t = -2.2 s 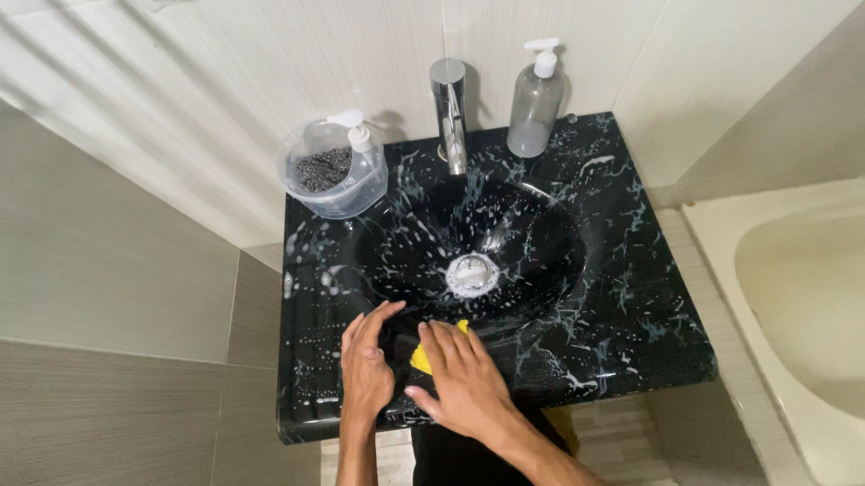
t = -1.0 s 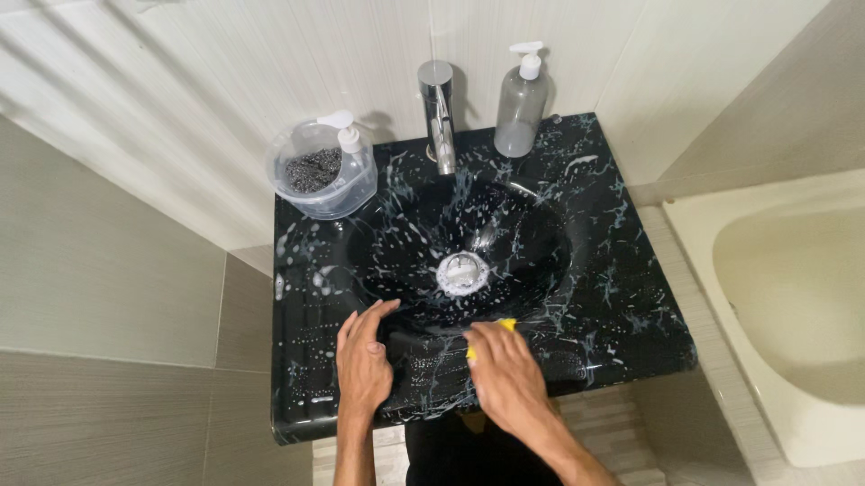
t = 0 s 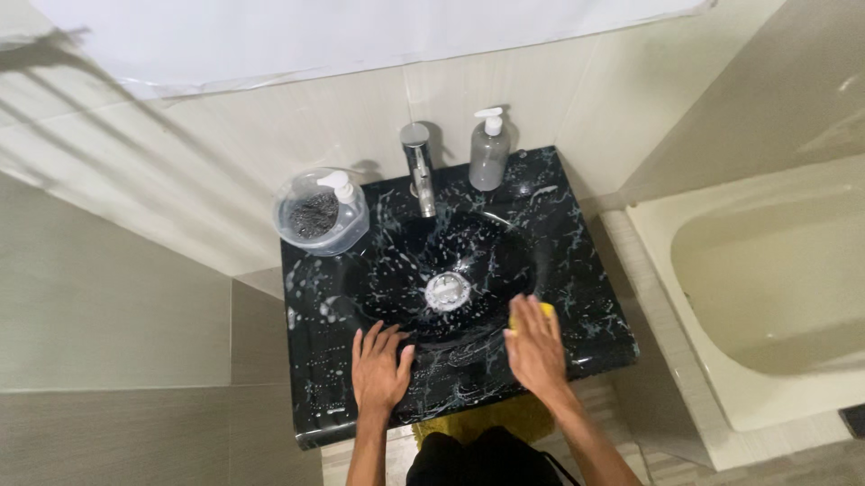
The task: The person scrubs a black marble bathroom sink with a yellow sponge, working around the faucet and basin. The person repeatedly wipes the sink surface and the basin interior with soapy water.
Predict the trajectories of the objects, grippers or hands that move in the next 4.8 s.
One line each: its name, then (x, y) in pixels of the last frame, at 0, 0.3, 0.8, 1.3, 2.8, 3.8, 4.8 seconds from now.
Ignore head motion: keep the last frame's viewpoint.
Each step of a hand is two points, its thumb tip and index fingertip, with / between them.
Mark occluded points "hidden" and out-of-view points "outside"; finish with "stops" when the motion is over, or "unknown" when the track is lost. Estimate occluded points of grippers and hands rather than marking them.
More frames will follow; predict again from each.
yellow sponge: (531, 317) (544, 310) (564, 299) (571, 295) (562, 296) (541, 311) (592, 294)
left hand: (410, 345)/(403, 334) (414, 337)/(409, 327) (417, 336)/(410, 329) (419, 331)/(413, 324) (448, 338)/(440, 325) (456, 343)/(448, 326) (457, 345)/(449, 330)
right hand: (508, 326)/(517, 298) (533, 310)/(540, 309) (540, 300)/(558, 273) (555, 303)/(561, 278) (546, 283)/(557, 293) (545, 318)/(537, 300) (561, 311)/(570, 278)

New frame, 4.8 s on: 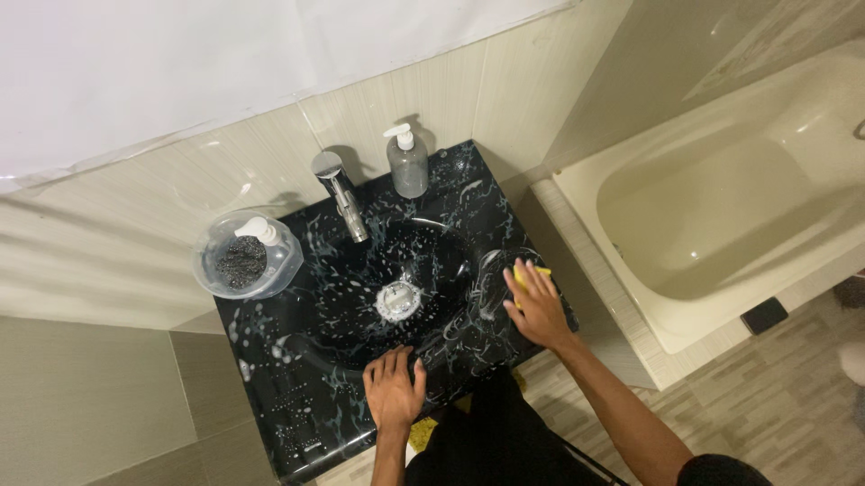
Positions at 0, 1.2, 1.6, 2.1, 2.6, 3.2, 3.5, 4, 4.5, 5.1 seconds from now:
yellow sponge: (530, 279) (479, 285) (496, 285) (428, 284) (382, 294) (385, 305) (432, 290) (415, 270) (384, 309) (428, 260)
left hand: (418, 361)/(408, 348) (418, 363)/(407, 348) (419, 365)/(407, 348) (411, 364)/(397, 351) (402, 370)/(393, 359) (398, 373)/(392, 359) stops
right hand: (507, 302)/(508, 269) (460, 302)/(471, 263) (479, 303)/(481, 266) (412, 314)/(412, 278) (384, 314)/(362, 300) (391, 324)/(363, 313) (432, 309)/(416, 297) (414, 290)/(400, 278) (383, 326)/(361, 314) (429, 299)/(415, 271)

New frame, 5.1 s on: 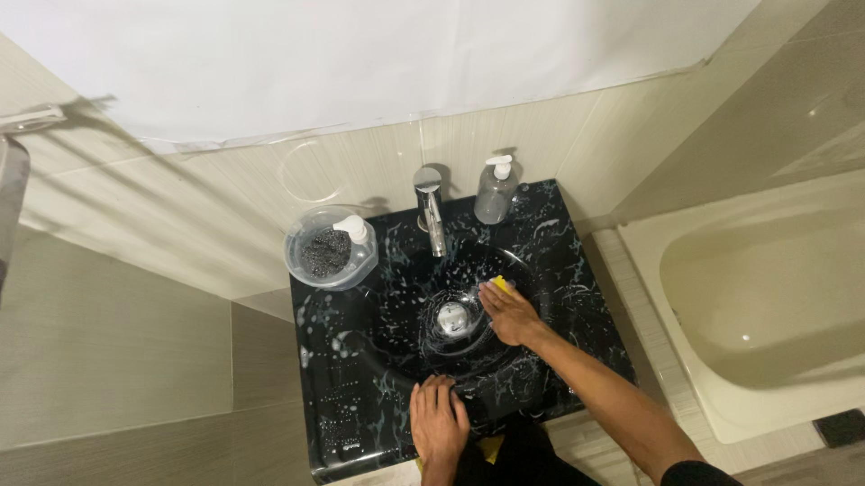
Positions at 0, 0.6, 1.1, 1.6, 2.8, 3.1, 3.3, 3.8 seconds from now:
yellow sponge: (497, 289) (516, 285) (548, 283) (568, 255) (550, 209) (576, 287) (577, 237) hidden
left hand: (453, 393)/(448, 379) (455, 392)/(451, 380) (457, 390)/(453, 377) (476, 395)/(464, 370) (509, 370)/(498, 355) (516, 374)/(505, 357) (516, 376)/(503, 353) (521, 371)/(506, 345)
right hand: (491, 327)/(481, 297) (497, 321)/(497, 284) (527, 309)/(533, 270) (537, 278)/(550, 238) (532, 222)/(539, 195) (555, 301)/(564, 261) (555, 248)/(564, 221) (549, 243)/(557, 257)

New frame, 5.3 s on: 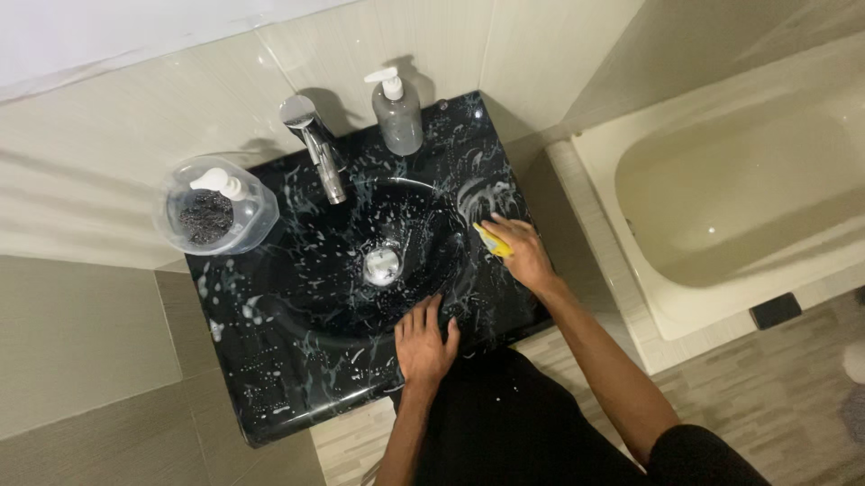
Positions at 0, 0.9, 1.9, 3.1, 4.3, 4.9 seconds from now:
yellow sponge: (493, 239) (440, 334) (484, 280) (505, 263) (508, 218) (474, 237)
left hand: (453, 321)/(436, 295) (403, 326)/(402, 313) (419, 328)/(410, 319) (431, 314)/(396, 310) (454, 309)/(429, 285) (451, 295)/(440, 275)
right hand: (501, 246)/(487, 222) (446, 333)/(435, 312) (483, 283)/(470, 265) (484, 274)/(494, 251) (486, 239)/(496, 204) (472, 258)/(462, 226)

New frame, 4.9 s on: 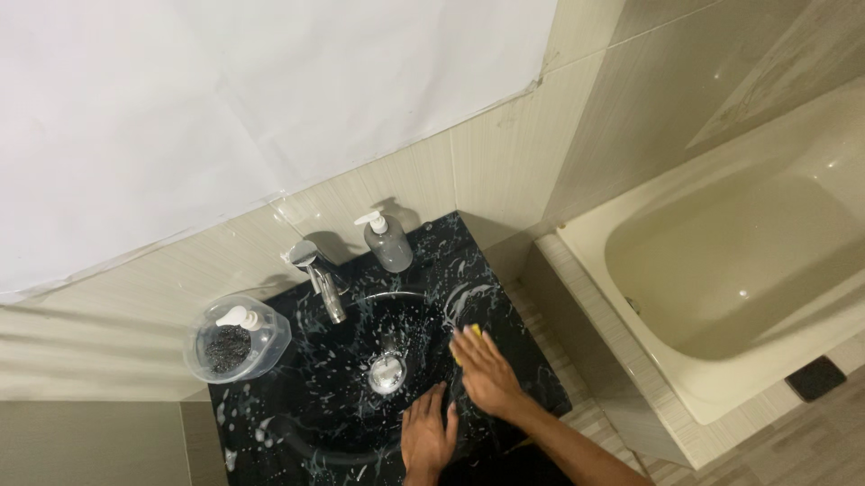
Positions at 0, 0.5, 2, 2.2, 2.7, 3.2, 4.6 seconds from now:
yellow sponge: (468, 343) (483, 354) (486, 365) (502, 323) (491, 332) (488, 343) (516, 341)
left hand: (452, 404)/(440, 383) (451, 400)/(442, 387) (447, 402)/(436, 389) (447, 401)/(437, 390) (442, 409)/(434, 400) (442, 414)/(433, 403) (439, 421)/(431, 410)
right hand: (468, 364)/(455, 333) (481, 378)/(475, 344) (486, 373)/(483, 339) (495, 338)/(497, 308) (479, 352)/(485, 316) (489, 357)/(482, 334) (498, 366)/(491, 336)

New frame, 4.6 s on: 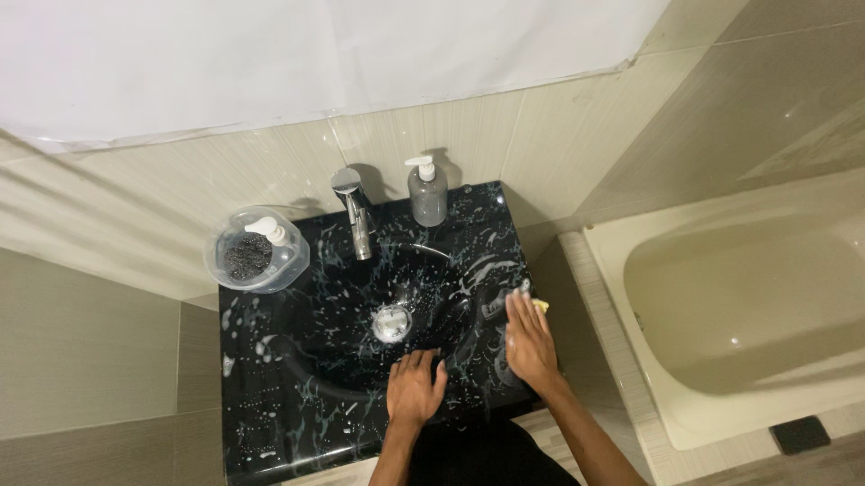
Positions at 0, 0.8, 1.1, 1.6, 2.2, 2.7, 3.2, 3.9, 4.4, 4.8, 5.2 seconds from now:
yellow sponge: (531, 308) (496, 328) (513, 289) (509, 287) (481, 286) (503, 285) (519, 303) (502, 312) (490, 318) (506, 300) (511, 318)
left hand: (441, 365)/(434, 353) (442, 364)/(436, 356) (441, 365)/(435, 358) (455, 373)/(439, 352) (463, 375)/(442, 347) (457, 367)/(430, 343) (449, 367)/(441, 350) stops
right hand: (507, 328)/(507, 298) (481, 352)/(476, 321) (490, 307)/(511, 269) (488, 300)/(502, 266) (465, 295)/(474, 258) (481, 301)/(492, 266) (499, 317)/(508, 285) (490, 312)/(495, 311) (481, 331)/(486, 296) (489, 306)/(500, 274) (496, 324)/(499, 291)

